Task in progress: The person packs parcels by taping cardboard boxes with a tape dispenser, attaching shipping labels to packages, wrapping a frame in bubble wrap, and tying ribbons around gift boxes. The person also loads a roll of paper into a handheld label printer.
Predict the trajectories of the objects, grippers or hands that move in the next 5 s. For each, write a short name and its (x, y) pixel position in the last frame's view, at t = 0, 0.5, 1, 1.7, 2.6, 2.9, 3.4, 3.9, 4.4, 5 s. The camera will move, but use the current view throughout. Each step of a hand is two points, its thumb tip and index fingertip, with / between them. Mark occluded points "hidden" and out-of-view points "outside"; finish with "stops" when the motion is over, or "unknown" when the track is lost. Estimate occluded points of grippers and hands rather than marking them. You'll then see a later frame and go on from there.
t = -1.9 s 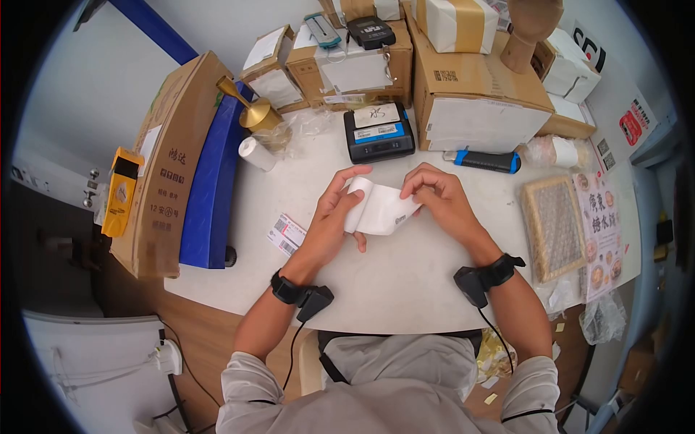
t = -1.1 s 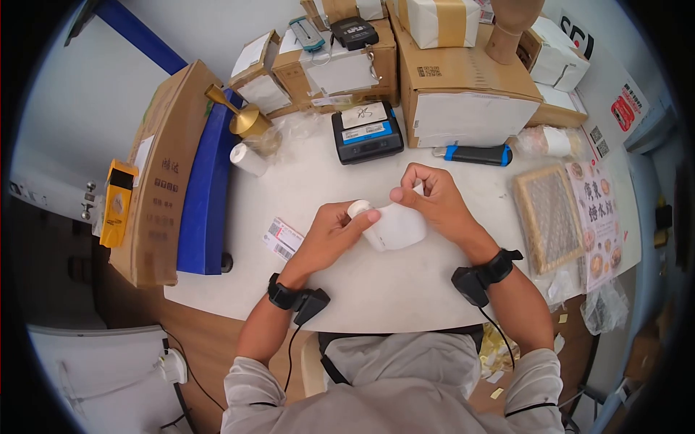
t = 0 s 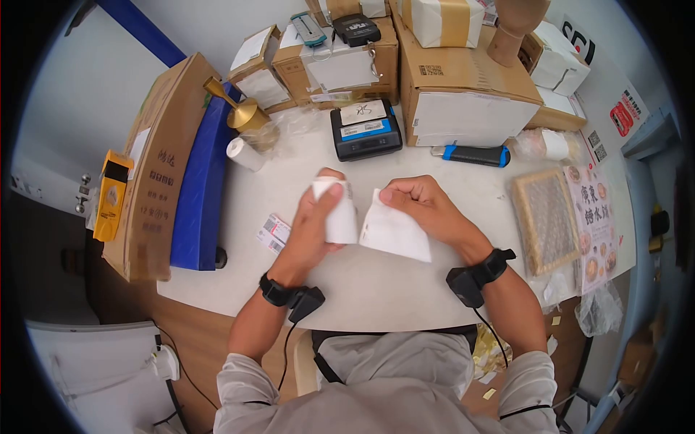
small white label roll: (336, 212) (247, 169) (237, 192) (251, 194) stops
white adhesive label: (393, 229) (403, 201) (399, 205) (400, 224) (408, 226) (408, 227) (394, 233) (376, 236) stops
left hand: (331, 180)/(341, 184) (245, 177)/(243, 163) (254, 180)/(238, 162) (374, 193)/(379, 198) (372, 200)/(381, 209) (374, 202)/(381, 209) (376, 202)/(382, 210) stops
right hand: (384, 195)/(384, 215) (397, 168)/(397, 189) (395, 172)/(390, 188) (388, 199)/(390, 200) (393, 204)/(391, 201) (394, 205)/(392, 202) (390, 208)/(392, 202) (383, 211)/(380, 195) (383, 207)/(385, 197) (383, 208)/(384, 199)

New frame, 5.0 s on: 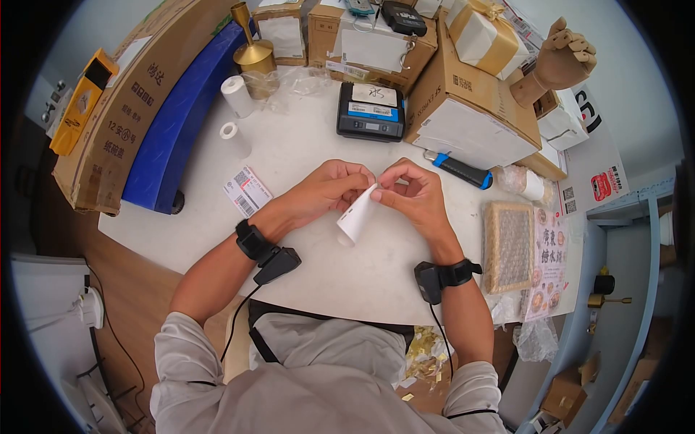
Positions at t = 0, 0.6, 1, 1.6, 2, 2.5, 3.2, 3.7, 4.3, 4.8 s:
white adhesive label: (357, 215) (358, 212) (378, 205) (392, 160) (414, 153) (410, 164) (403, 164) (398, 164) (417, 163) (402, 154)
translucent label backing paper: hidden hidden (366, 222) (364, 177) (355, 148) (342, 161) (329, 158) (476, 260) hidden hidden
left hand: (370, 182)/(375, 191) (366, 178)/(370, 189) (362, 166)/(376, 161) (365, 171)/(367, 170) (327, 132)/(337, 137) (360, 163)/(361, 143) (341, 136)/(349, 163) (497, 249)/(494, 244) (431, 159)/(416, 115) (396, 163)/(394, 152)
right hand: (373, 193)/(376, 184) (376, 192)/(380, 186) (387, 186)/(391, 179) (409, 158)/(407, 159) (446, 147)/(440, 147) (434, 148)/(431, 147) (425, 149)/(424, 149) (419, 148)/(419, 149) (422, 150)/(424, 149) (425, 153)/(429, 143)

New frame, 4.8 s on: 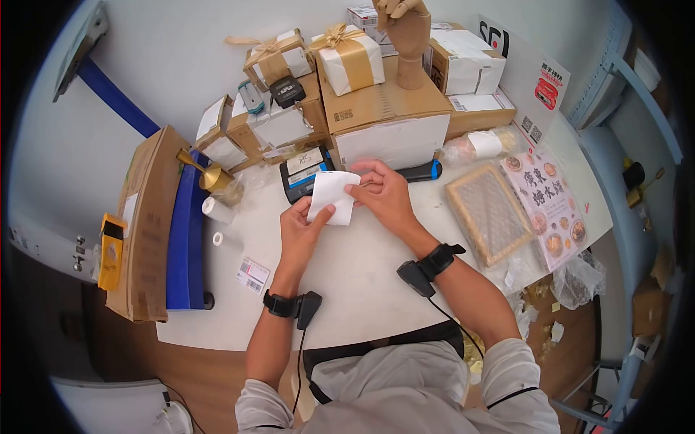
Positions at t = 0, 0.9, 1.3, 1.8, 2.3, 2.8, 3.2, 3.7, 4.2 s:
white adhesive label: (333, 197) (334, 166) (352, 96) (359, 100) (372, 157) (397, 153) stops
left hand: (333, 206)/(331, 197) (300, 180)/(299, 176) (324, 107)/(310, 91) (333, 113)/(316, 98) (345, 168)/(327, 154) (375, 162)/(355, 158) (372, 160)/(355, 158) (378, 166)/(369, 164) (373, 177)/(366, 169)
right hand: (348, 186)/(352, 175) (360, 166)/(364, 163) (374, 93)/(385, 97) (380, 102)/(391, 107) (392, 158)/(400, 160) (415, 158)/(423, 163) (415, 157)/(423, 162) (408, 160)/(408, 157) (418, 166)/(403, 157)

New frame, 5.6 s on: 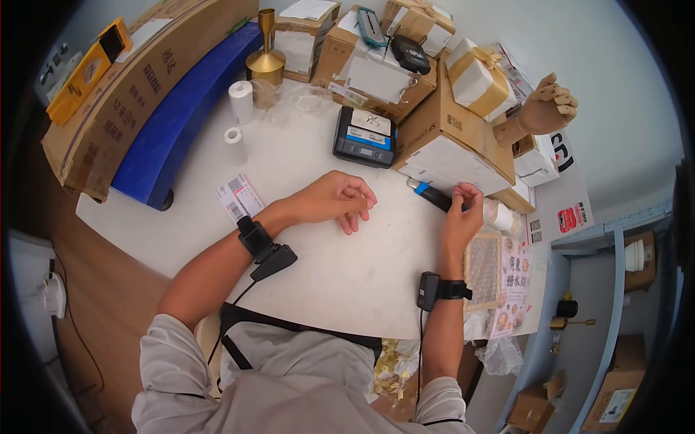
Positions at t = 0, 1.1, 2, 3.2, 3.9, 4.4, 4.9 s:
black and blue label printer: (366, 138) (368, 138) (357, 200) (353, 220) stops
left hand: (366, 206)/(371, 207) (354, 159)/(369, 106) (352, 231)/(379, 170) (353, 181)/(357, 176) (344, 153)/(353, 167) stops
right hand: (457, 194)/(459, 186) (426, 186)/(420, 190) (410, 199)/(405, 180) (399, 222)/(385, 193) (399, 221)/(390, 188) stops

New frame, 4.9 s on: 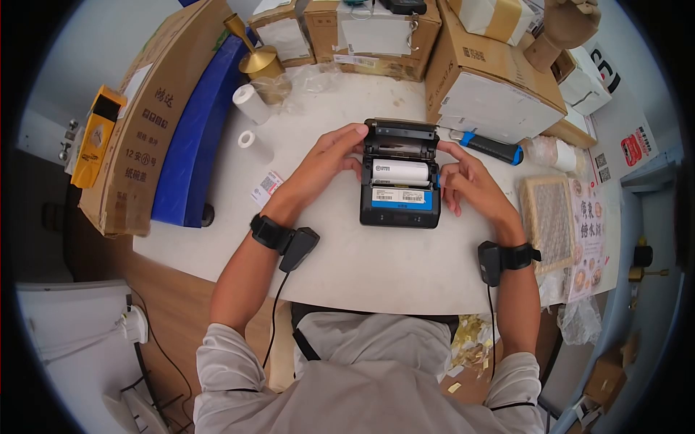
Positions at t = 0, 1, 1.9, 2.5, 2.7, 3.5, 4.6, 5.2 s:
left hand: (363, 124)/(383, 139) (369, 134)/(384, 135) (374, 141)/(384, 136) (388, 176)/(384, 134) (384, 179)/(383, 134) (371, 135)/(384, 135) (381, 183)/(384, 124) (379, 183)/(387, 130)
right hand: (446, 181)/(431, 146) (445, 181)/(431, 145) (445, 182)/(431, 145) (437, 168)/(448, 144) (428, 180)/(435, 169) (424, 184)/(422, 182) (431, 189)/(430, 180) (432, 191)/(431, 185)

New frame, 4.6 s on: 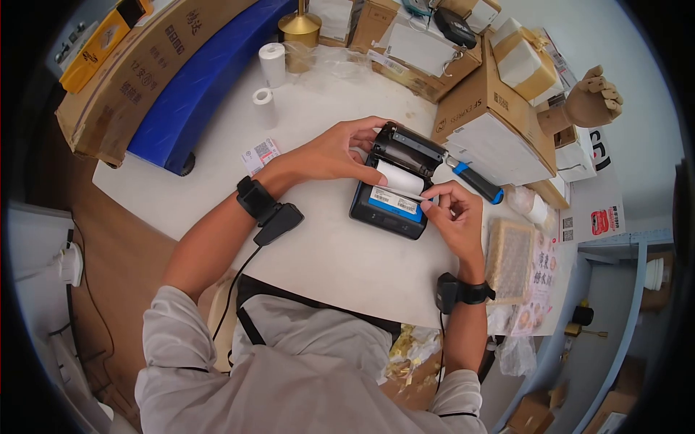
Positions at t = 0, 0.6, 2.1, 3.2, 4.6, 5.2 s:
white printer paper roll with logo: (400, 180) (400, 181) (399, 184) (405, 183) (413, 173) (412, 173)
left hand: (383, 184)/(400, 131) (381, 184)/(400, 138) (385, 175)/(398, 160) (378, 190)/(382, 177) (395, 165)/(383, 166) (387, 178)/(398, 164)
right hand: (424, 203)/(425, 195) (424, 206)/(425, 200) (428, 209)/(432, 202) (424, 200)/(432, 187) (434, 184)/(437, 183) (424, 193)/(433, 184)

